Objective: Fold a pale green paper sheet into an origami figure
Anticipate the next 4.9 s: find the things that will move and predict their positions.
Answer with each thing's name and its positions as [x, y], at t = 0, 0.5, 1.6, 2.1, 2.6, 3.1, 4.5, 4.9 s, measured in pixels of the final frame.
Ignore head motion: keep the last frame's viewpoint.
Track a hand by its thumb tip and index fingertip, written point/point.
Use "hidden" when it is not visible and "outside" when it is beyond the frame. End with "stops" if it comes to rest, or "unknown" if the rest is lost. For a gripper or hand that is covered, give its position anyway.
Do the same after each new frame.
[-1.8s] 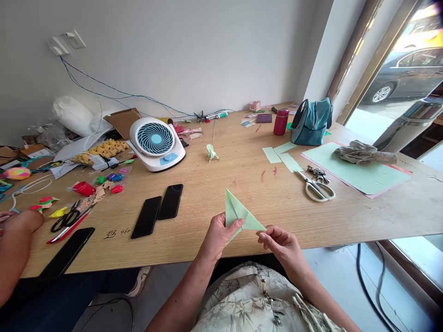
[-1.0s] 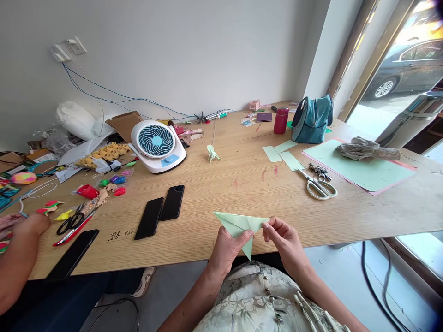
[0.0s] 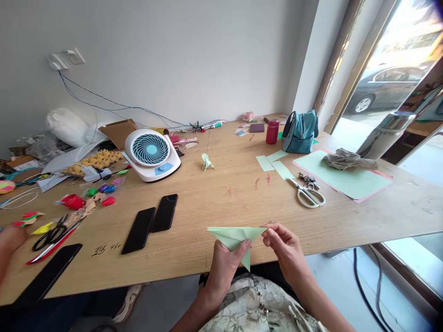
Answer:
pale green folded origami paper: [239, 239] [247, 241] [259, 236] [255, 239] [254, 237] [253, 234] [240, 235] [238, 229]
left hand: [252, 240]/[249, 233] [242, 236]/[240, 237] [234, 237]/[236, 253] [243, 244]/[240, 253] [243, 246]/[240, 253] [232, 232]/[231, 234] [237, 222]/[235, 228] [235, 221]/[231, 227]
right hand: [265, 230]/[263, 236] [258, 237]/[261, 247] [263, 233]/[255, 239] [260, 237]/[260, 244] [259, 230]/[263, 241] [259, 230]/[263, 241] [251, 245]/[242, 237] [250, 245]/[243, 239]

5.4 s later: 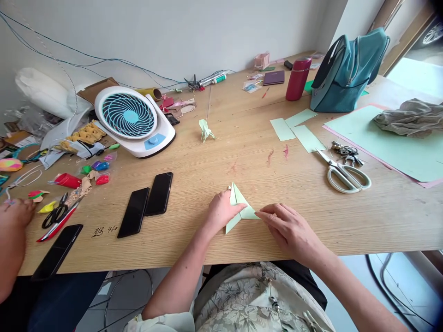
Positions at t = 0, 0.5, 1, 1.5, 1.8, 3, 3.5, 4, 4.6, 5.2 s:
pale green folded origami paper: [240, 207] [239, 205] [240, 204] [240, 205] [242, 209] [254, 213] [255, 217] [255, 216] [250, 217] [247, 217]
left hand: [244, 205]/[237, 203] [244, 211]/[242, 194] [245, 212]/[242, 198] [242, 210]/[238, 211] [237, 206]/[239, 225] [258, 236]/[255, 211] [262, 251]/[259, 211] [262, 251]/[260, 214] [253, 241]/[250, 207] [241, 222]/[233, 200]
right hand: [270, 221]/[253, 214] [264, 223]/[246, 215] [262, 223]/[255, 213] [259, 226]/[254, 224] [268, 231]/[259, 228] [265, 234]/[255, 219] [258, 233]/[258, 210] [272, 225]/[277, 198] [254, 239]/[251, 212] [252, 238]/[248, 215]

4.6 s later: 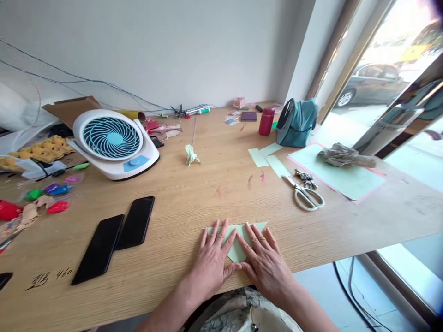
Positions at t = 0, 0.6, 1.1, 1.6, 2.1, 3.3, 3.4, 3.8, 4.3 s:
pale green folded origami paper: [237, 240] [233, 240] [238, 240] [236, 245] [241, 231] [216, 229] [216, 224] [218, 221] [222, 226]
left hand: [241, 265]/[236, 229] [228, 246]/[220, 223] [227, 246]/[220, 222] [232, 242]/[229, 230] [234, 225]/[234, 230] [214, 219]/[211, 229] [212, 215]/[209, 226] [211, 213]/[207, 223] [215, 215]/[211, 226]
right hand: [241, 262]/[237, 234] [239, 262]/[234, 238] [263, 238]/[259, 220] [252, 234]/[252, 236] [246, 230]/[243, 229] [232, 198]/[228, 206] [224, 205]/[222, 210] [213, 224]/[226, 231] [241, 228]/[241, 227]

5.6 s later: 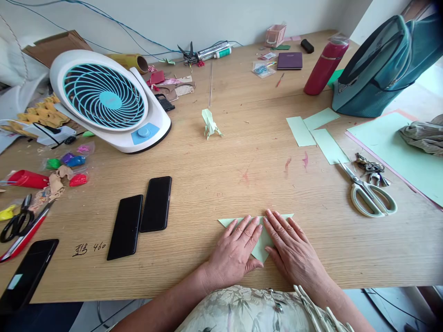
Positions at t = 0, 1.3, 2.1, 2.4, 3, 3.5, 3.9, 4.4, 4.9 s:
pale green folded origami paper: [260, 235] [264, 229] [263, 230] [262, 231] [264, 226] [263, 224] [262, 227] [258, 228] [258, 227]
left hand: [266, 265]/[263, 228] [260, 237]/[262, 227] [257, 232]/[262, 227] [256, 231]/[261, 224] [249, 224]/[257, 216] [247, 221]/[256, 214] [248, 221]/[257, 213] [248, 220]/[257, 215] [251, 222]/[257, 219]
right hand: [268, 245]/[264, 220] [290, 211]/[295, 214] [275, 229]/[277, 230] [275, 227]/[270, 221] [282, 215]/[287, 201] [283, 212]/[287, 210] [279, 222]/[272, 215] [279, 239]/[267, 236] [280, 243]/[264, 238]

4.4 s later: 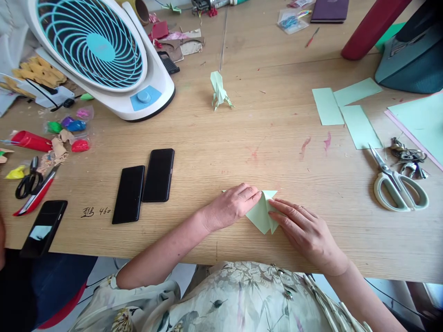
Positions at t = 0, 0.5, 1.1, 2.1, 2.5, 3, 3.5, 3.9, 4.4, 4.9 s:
left hand: [252, 200]/[262, 196] [255, 203]/[262, 200] [254, 205]/[261, 203] [251, 214]/[266, 213] [251, 213]/[267, 214] [252, 216]/[267, 214] [259, 220]/[272, 210] [263, 222]/[269, 203] stops
right hand: [283, 223]/[270, 218] [283, 226]/[267, 220] [282, 228]/[266, 220] [282, 231]/[267, 222] [288, 247]/[271, 236] [280, 248]/[265, 237] [279, 246]/[265, 236] [277, 245]/[264, 234] [279, 246]/[264, 235] [289, 253]/[274, 239]

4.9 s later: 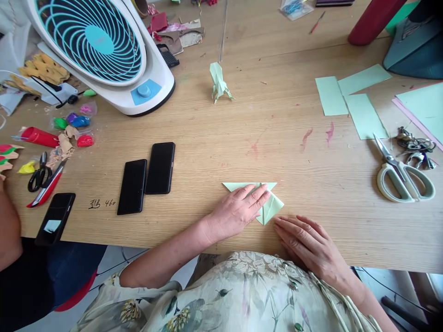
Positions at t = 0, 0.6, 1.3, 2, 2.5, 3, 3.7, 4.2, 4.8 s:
left hand: [261, 213]/[270, 195] [261, 212]/[271, 195] [260, 213]/[269, 194] [263, 213]/[270, 193] [266, 221]/[270, 194] [268, 224]/[272, 195] [268, 228]/[275, 198] stops
right hand: [287, 243]/[273, 228] [281, 234]/[266, 222] [278, 234]/[265, 225] [278, 233]/[264, 224] [277, 235]/[264, 224] [289, 241]/[273, 230] [314, 266]/[297, 254] [309, 265]/[294, 255] [306, 260]/[291, 246]

